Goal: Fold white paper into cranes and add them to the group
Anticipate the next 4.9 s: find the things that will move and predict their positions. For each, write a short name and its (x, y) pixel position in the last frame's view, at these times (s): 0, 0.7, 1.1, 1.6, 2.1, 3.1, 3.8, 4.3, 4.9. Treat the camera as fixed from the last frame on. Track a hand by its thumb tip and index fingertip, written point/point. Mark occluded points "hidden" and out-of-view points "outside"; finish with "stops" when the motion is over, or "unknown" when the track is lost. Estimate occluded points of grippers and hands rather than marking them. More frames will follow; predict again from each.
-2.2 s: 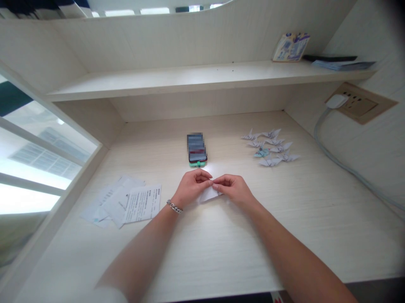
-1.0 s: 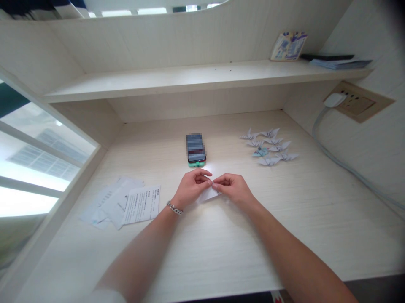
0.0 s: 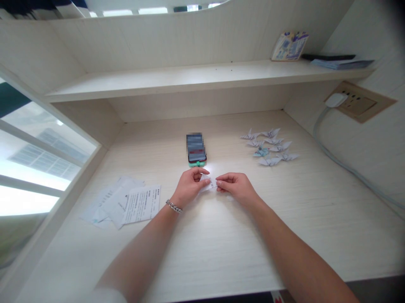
left hand: (211, 181)/(209, 175) (212, 179)/(209, 175) (212, 179)/(209, 175) (212, 181)/(210, 177) (212, 190)/(216, 178) (210, 183)/(215, 183) (212, 185)/(217, 186) (211, 184)/(214, 184) (215, 184)/(211, 176)

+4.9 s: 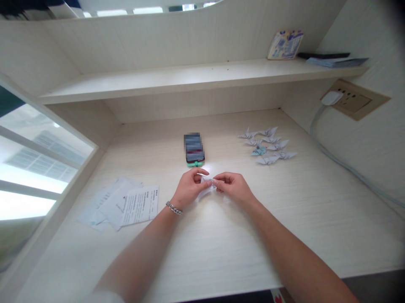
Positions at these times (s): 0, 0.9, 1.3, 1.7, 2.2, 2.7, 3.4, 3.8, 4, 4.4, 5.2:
folded white printed paper: (209, 186) (208, 189) (210, 185) (210, 183) (210, 181) (212, 185) (208, 186) (208, 185) (209, 184) (213, 190) (200, 180)
left hand: (212, 184)/(209, 176) (212, 182)/(209, 177) (213, 186)/(210, 178) (212, 183)/(209, 177) (210, 182)/(206, 175) (214, 185)/(213, 180) (208, 175)/(214, 180) (207, 176)/(207, 180) (206, 174)/(209, 176) (213, 182)/(213, 186) (200, 172)/(199, 176)
right hand: (214, 182)/(213, 181) (214, 181)/(214, 184) (215, 180)/(213, 182) (215, 180)/(214, 178) (217, 178)/(217, 182) (216, 181)/(216, 185) (217, 181)/(216, 185) (216, 181)/(216, 184) (217, 180)/(216, 183) (215, 185)/(213, 188) (223, 184)/(221, 186)

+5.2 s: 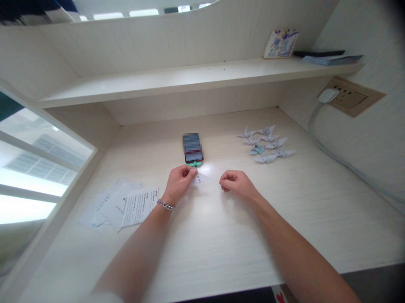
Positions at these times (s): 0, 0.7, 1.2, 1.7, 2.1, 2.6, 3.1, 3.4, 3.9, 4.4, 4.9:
folded white printed paper: (199, 180) (200, 179) (205, 180) (213, 190) (218, 188) (218, 188) (218, 185) (213, 183) (199, 179) (197, 176) (197, 176)
left hand: (199, 172)/(198, 176) (200, 172)/(199, 175) (202, 172)/(201, 175) (211, 182)/(212, 184) (206, 185)/(209, 186) (207, 185)/(211, 186) (207, 182)/(209, 183) (208, 178)/(208, 181) (194, 178)/(193, 176) (203, 189)/(196, 179) (202, 189)/(196, 180)
right hand: (222, 183)/(220, 185) (221, 182)/(219, 184) (220, 182)/(219, 184) (217, 177)/(217, 179) (222, 174)/(222, 176) (221, 174)/(222, 176) (222, 172)/(222, 175) (219, 171)/(217, 173) (200, 175)/(198, 176) (201, 181)/(198, 178) (201, 181)/(198, 179)

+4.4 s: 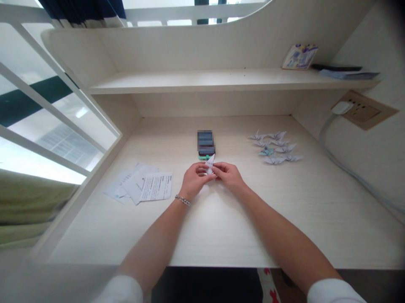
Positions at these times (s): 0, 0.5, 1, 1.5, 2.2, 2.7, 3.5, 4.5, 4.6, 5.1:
folded white printed paper: (210, 166) (210, 166) (215, 173) (218, 177) (218, 179) (215, 175) (210, 170) (214, 173) stops
left hand: (215, 177)/(208, 169) (214, 177)/(208, 170) (209, 169)/(209, 167) (211, 173)/(211, 171) (211, 176)/(210, 176) (209, 172)/(208, 173) (205, 168)/(204, 167) (215, 176)/(214, 170) stops
right hand: (213, 170)/(210, 168) (213, 170)/(210, 169) (220, 175)/(211, 169) (214, 175)/(213, 167) (213, 179)/(212, 171) (217, 170)/(214, 168) (216, 170)/(216, 164) (219, 170)/(217, 166) stops

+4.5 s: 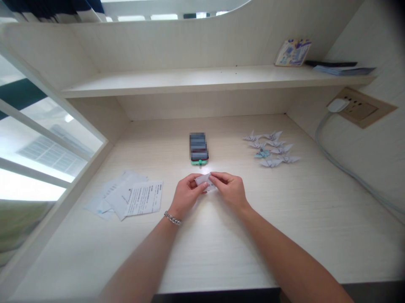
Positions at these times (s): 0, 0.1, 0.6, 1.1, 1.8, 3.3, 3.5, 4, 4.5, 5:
folded white printed paper: (206, 182) (205, 181) (207, 182) (207, 185) (206, 188) (207, 190) (207, 189) (210, 184) (211, 182) (211, 181)
left hand: (208, 185)/(206, 177) (207, 184)/(206, 174) (208, 185)/(207, 173) (206, 183)/(206, 174) (205, 182)/(205, 178) (207, 183)/(205, 178) (208, 184)/(205, 178) (208, 185)/(206, 179) (210, 185)/(209, 183) (211, 185)/(210, 186)
right hand: (212, 178)/(210, 173) (212, 178)/(209, 174) (213, 179)/(208, 175) (212, 179)/(209, 175) (210, 181)/(207, 178) (210, 180)/(207, 180) (209, 180)/(206, 180) (215, 176)/(213, 177) (217, 174)/(214, 176) (218, 172)/(215, 174)

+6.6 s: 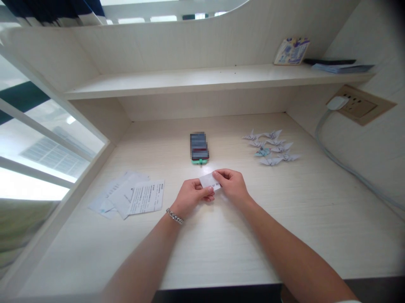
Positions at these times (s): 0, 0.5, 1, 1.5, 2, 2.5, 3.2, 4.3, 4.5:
folded white printed paper: (210, 181) (206, 176) (208, 175) (209, 174) (204, 173) (209, 175) (208, 175) (206, 191) (206, 191)
left hand: (214, 189)/(213, 190) (213, 185)/(213, 182) (211, 185)/(209, 184) (211, 183)/(204, 177) (208, 182)/(201, 176) (205, 177)/(206, 183) (209, 183)/(208, 185) stops
right hand: (215, 173)/(212, 176) (210, 180)/(211, 177) (212, 181)/(212, 174) (214, 178)/(217, 169) (224, 169)/(226, 164) (212, 179)/(214, 181) (213, 175)/(213, 178) (211, 184)/(209, 185) (211, 184)/(209, 186)

